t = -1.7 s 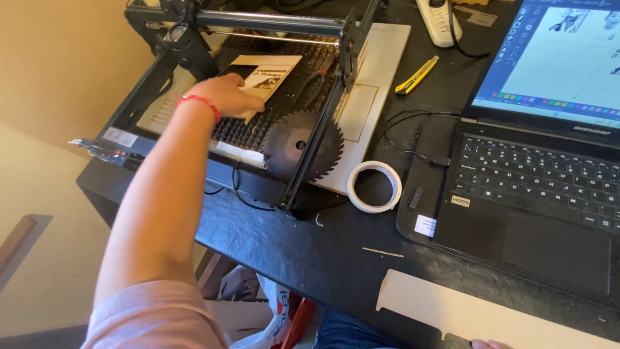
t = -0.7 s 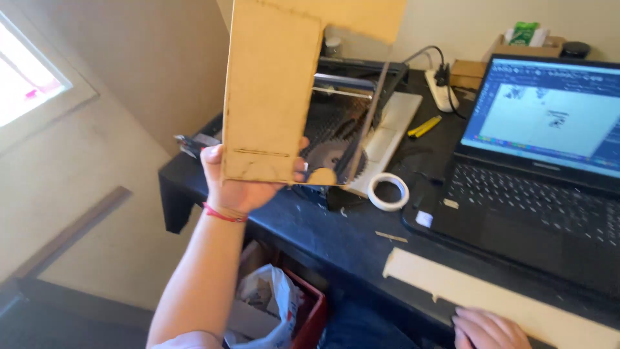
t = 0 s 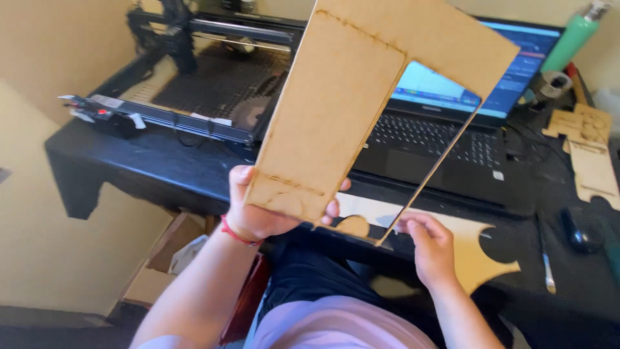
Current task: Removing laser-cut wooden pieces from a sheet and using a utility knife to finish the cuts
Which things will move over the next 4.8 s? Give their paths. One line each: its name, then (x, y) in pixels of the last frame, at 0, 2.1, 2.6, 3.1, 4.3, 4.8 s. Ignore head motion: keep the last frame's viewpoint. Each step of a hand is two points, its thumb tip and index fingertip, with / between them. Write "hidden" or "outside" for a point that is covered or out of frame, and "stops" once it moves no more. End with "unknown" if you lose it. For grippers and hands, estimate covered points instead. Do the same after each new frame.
laser-cut wooden sheet with rectangular cutout: (351, 102) (408, 218) stops
yellow utility knife: (340, 79) (340, 79) (340, 79) (343, 79) (452, 294) (501, 302)
right hand: (412, 221)/(403, 218) (471, 289)/(481, 265) (489, 283)/(496, 260) outside (427, 304)/(413, 288) (503, 312)/(486, 297)

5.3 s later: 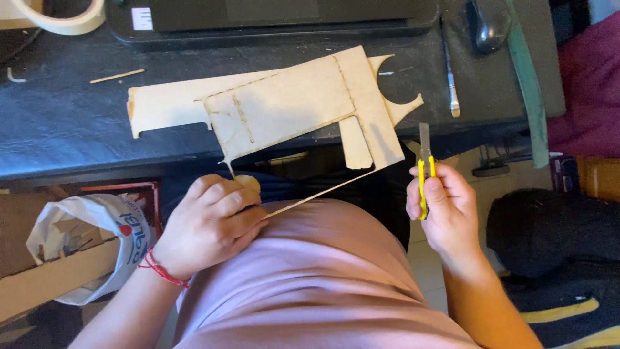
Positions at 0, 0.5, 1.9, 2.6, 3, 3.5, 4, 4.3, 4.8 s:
laser-cut wooden sheet with rectangular cutout: (295, 116) (275, 117) stops
yellow utility knife: (426, 174) (428, 167) (258, 64) (291, 61) (303, 60) (299, 60) (298, 62) (299, 62) (308, 62)
left hand: (265, 216)/(266, 213) (224, 212)/(225, 192) (245, 141)/(264, 118) (255, 119)/(255, 96) (256, 115)/(259, 95) (256, 117)/(259, 99) stops
right hand: (429, 182)/(414, 172) (424, 179)/(413, 165) (282, 65)/(254, 59) (316, 61)/(289, 57) (327, 59)/(299, 55) (320, 58)/(295, 56) (323, 57)/(293, 57) (324, 57)/(294, 56) (337, 56)/(304, 57)

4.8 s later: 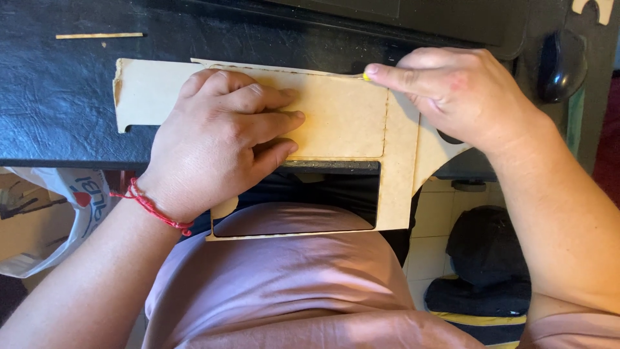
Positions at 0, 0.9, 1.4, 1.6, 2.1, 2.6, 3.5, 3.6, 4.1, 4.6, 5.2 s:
laser-cut wooden sheet with rectangular cutout: (312, 139) (312, 139) (312, 139) (312, 139) (312, 139) (312, 139) (312, 139) (312, 139) (312, 139) (315, 141) (315, 156)
yellow utility knife: (367, 76) (413, 74) (384, 80) (382, 78) (403, 80) (394, 80) (400, 79) (402, 82) (434, 75) (506, 141) (542, 157)
left hand: (294, 147)/(299, 123) (297, 144)/(300, 121) (298, 143)/(301, 122) (296, 144)/(300, 122) (296, 147)/(300, 122) (297, 145)/(301, 123) (296, 146)/(300, 121) (296, 146)/(299, 122) (295, 145)/(298, 122) (311, 178)/(313, 125) (318, 185)/(345, 118)
right hand: (405, 79)/(368, 72) (440, 74)/(415, 68) (428, 78)/(388, 78) (423, 78)/(386, 75) (436, 76)/(405, 76) (431, 76)/(399, 78) (451, 76)/(403, 75) (449, 78)/(404, 78) (451, 83)/(437, 71) (503, 150)/(499, 141) (537, 157)/(526, 135)

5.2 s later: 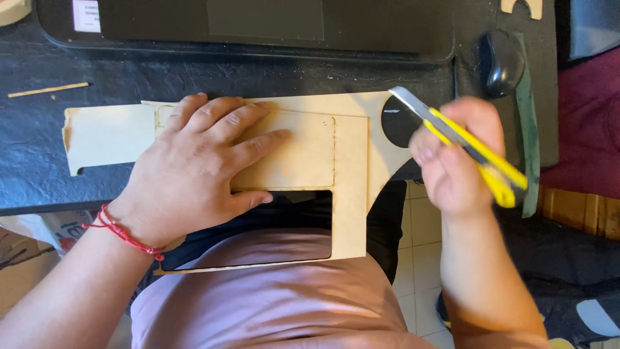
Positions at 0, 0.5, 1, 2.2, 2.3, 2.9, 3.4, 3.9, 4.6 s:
yellow utility knife: (465, 145) (396, 93) (393, 98) (395, 103) (396, 104) stops
right hand: (459, 147)/(450, 127) (365, 101)/(351, 97) (362, 108)/(349, 103) (354, 115)/(354, 108) (354, 115)/(354, 109) (358, 117)/(356, 109) (355, 115)/(354, 107) (359, 117)/(357, 110) (360, 116)/(359, 109)

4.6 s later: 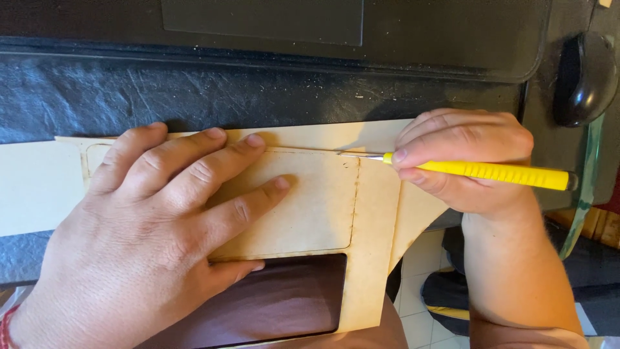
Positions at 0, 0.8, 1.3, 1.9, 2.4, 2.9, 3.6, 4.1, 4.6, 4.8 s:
yellow utility knife: (467, 169) (479, 170) (483, 169) (486, 166) (483, 167) (483, 175) (480, 170) (477, 172) (480, 172) (482, 170)
right hand: (398, 175)/(397, 160) (413, 174)/(409, 161) (421, 173)/(414, 159) (429, 175)/(416, 160) (426, 175)/(414, 161) (418, 178)/(415, 165) (418, 173)/(411, 159) (415, 176)/(411, 161) (420, 176)/(411, 161) (426, 175)/(415, 162)

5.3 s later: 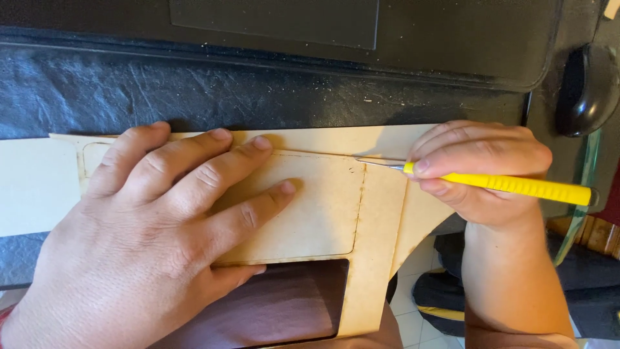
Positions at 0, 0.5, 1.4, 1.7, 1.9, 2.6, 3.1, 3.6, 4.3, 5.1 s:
laser-cut wooden sheet with rectangular cutout: (259, 239) (259, 239) (259, 239) (259, 239) (259, 239) (259, 239) (259, 239) (259, 239) (259, 239) (257, 257)
yellow utility knife: (485, 181) (494, 174) (482, 178) (482, 178) (488, 177) (488, 187) (492, 181) (490, 188) (511, 185) (414, 307)
left hand: (256, 258)/(291, 184) (257, 258)/(289, 185) (260, 255)/(289, 187) (256, 261)/(290, 186) (255, 260)/(289, 185) (256, 261)/(289, 185) (262, 254)/(289, 186) (258, 259)/(289, 187) (251, 266)/(286, 183) (252, 284)/(295, 212)
right hand: (425, 183)/(416, 170) (436, 183)/(421, 167) (418, 182)/(410, 167) (416, 184)/(412, 169) (424, 183)/(415, 167) (426, 186)/(416, 170) (431, 186)/(421, 169) (429, 189)/(421, 174) (447, 183)/(435, 167) (393, 281)/(399, 286)

